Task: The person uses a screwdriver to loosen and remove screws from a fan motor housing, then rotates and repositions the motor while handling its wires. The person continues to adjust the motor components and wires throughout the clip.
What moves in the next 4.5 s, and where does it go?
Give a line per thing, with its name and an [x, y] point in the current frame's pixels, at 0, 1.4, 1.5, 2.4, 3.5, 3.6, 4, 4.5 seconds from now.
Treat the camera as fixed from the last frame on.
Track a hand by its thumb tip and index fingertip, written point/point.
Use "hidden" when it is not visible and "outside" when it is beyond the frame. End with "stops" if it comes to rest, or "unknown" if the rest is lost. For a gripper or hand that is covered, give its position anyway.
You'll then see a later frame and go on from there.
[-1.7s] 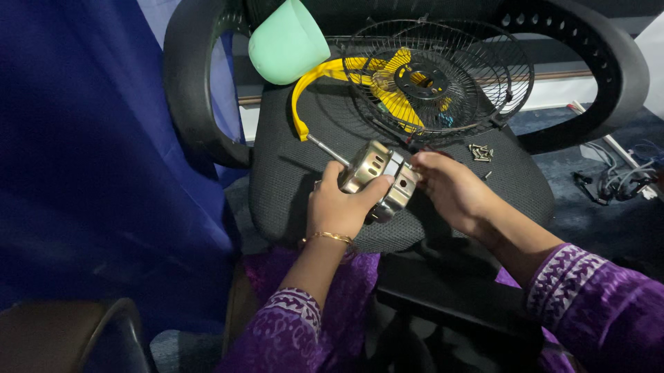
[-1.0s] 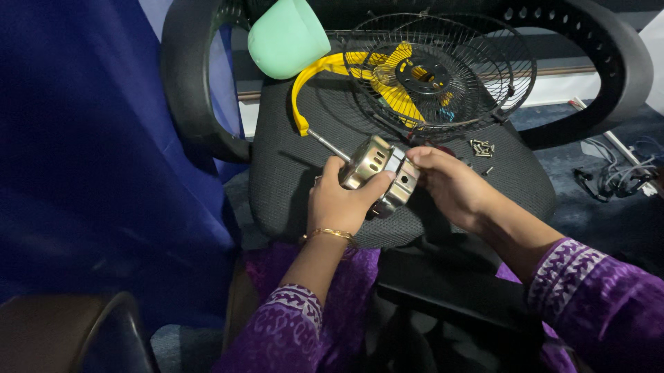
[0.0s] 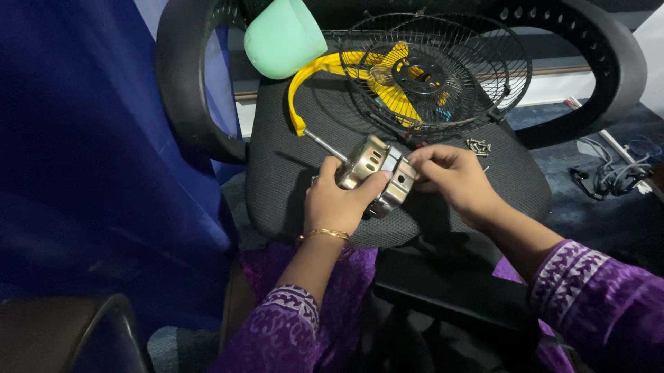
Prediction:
long motor bolt: hidden hidden hidden hidden [392, 159] [390, 157] [371, 145] [382, 109]
right hand: [418, 161]/[409, 161] [413, 158]/[402, 156] [412, 159]/[401, 159] [413, 157]/[399, 142] [404, 162]/[383, 149] [400, 155]/[385, 149] [381, 145]/[385, 140] [392, 107]/[394, 104]

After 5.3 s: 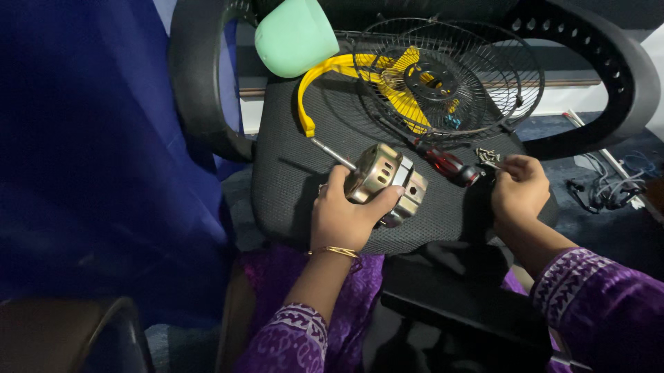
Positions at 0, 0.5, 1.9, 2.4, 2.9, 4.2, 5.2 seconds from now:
metal fan motor: [388, 184] [387, 181] [383, 169] stops
left hand: [399, 192]/[360, 178] [394, 182]/[356, 171] [374, 156]/[353, 163] [373, 153]/[351, 163] stops
right hand: [500, 171]/[507, 161] [458, 157]/[457, 155] [402, 165]/[398, 144] [395, 180]/[397, 142] [400, 175]/[399, 145] [401, 177]/[407, 162] [399, 178]/[410, 162]

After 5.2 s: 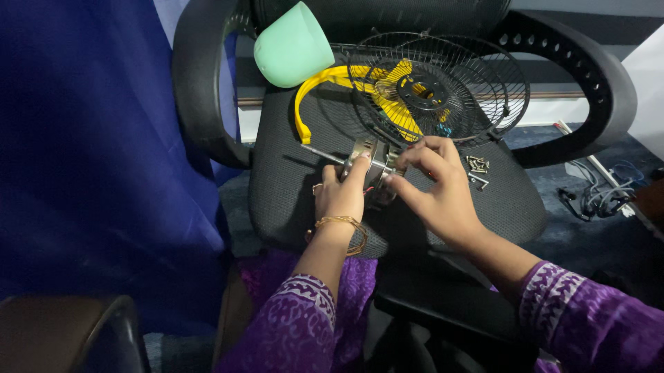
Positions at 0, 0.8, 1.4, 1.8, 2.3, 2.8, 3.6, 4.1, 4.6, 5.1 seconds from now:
right hand: [392, 183]/[403, 168] [393, 180]/[402, 164] [396, 177]/[399, 170] [393, 179]/[399, 175] [394, 180]/[399, 170] [395, 179]/[405, 170] [398, 179]/[404, 170] [430, 174]/[427, 179] [445, 174]/[434, 182] [403, 262]/[396, 253]

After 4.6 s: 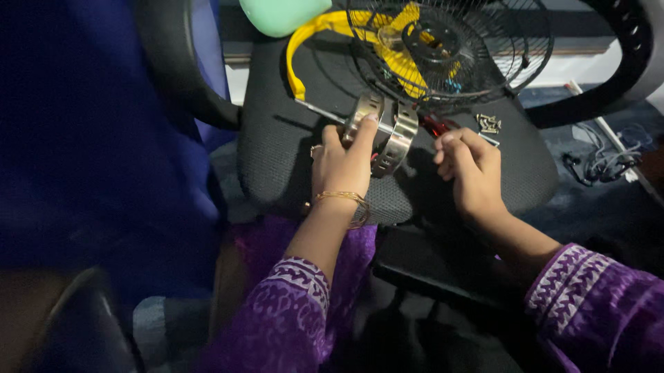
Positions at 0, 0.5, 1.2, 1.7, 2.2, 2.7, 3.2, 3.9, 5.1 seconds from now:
long motor bolt: [386, 128] [378, 117] [380, 118] [383, 121] [376, 120] [376, 127] [379, 135] [385, 129] [377, 131]
left hand: [373, 117]/[343, 129] [366, 107]/[331, 127] [367, 109]/[326, 126] [371, 110]/[330, 128] [363, 112]/[330, 129] [361, 120]/[333, 131] [364, 124]/[334, 136] [372, 122]/[337, 140] [377, 138]/[369, 129]
right hand: [451, 141]/[438, 150] [402, 235]/[395, 226] [396, 235]/[386, 228] [400, 236]/[385, 236] [404, 238]/[395, 225] [495, 136]/[504, 136] [487, 145]/[495, 137] [408, 138]/[411, 122] [387, 145]/[398, 127]

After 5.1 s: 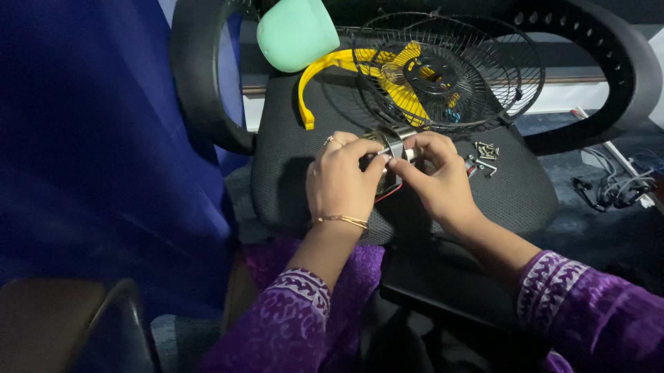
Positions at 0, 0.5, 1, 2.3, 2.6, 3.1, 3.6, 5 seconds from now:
long motor bolt: [384, 152] [379, 138] [408, 154] hidden [479, 168] stops
left hand: [384, 159]/[377, 151] [367, 135]/[361, 139] [405, 155]/[395, 152] [389, 160]/[372, 118] [403, 203]/[358, 126] [402, 179]/[366, 112] [406, 184]/[357, 119] [383, 161]/[371, 116]
right hand: [394, 166]/[404, 149] [396, 166]/[404, 150] [408, 162]/[406, 148] [471, 141]/[475, 137] [408, 165]/[407, 134] [435, 156]/[418, 134] [425, 159]/[412, 136] [415, 147]/[402, 128]

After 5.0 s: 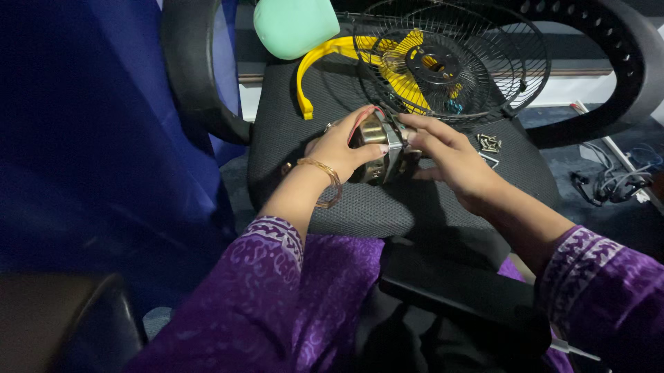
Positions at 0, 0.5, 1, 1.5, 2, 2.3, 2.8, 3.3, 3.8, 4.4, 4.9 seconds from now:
long motor bolt: [394, 146] [396, 148] [396, 149] [395, 148] [394, 148] [397, 148] [394, 149] [376, 153] [376, 147] [414, 153] [486, 147]
left hand: [382, 153]/[370, 107] [382, 155]/[371, 110] [381, 155]/[372, 110] [382, 154]/[372, 110] [381, 153]/[366, 107] [380, 155]/[353, 123] [388, 169]/[380, 147] [378, 160]/[374, 146] [368, 153]/[363, 145] [405, 156]/[393, 148] [402, 192]/[403, 130]
right hand: [415, 139]/[402, 120] [412, 145]/[400, 121] [415, 152]/[400, 121] [418, 144]/[418, 143] [489, 149]/[493, 146] [492, 157]/[501, 147] [411, 153]/[412, 148] [404, 158]/[402, 150] [402, 155]/[399, 149] [408, 159]/[404, 150] [487, 149]/[489, 147]

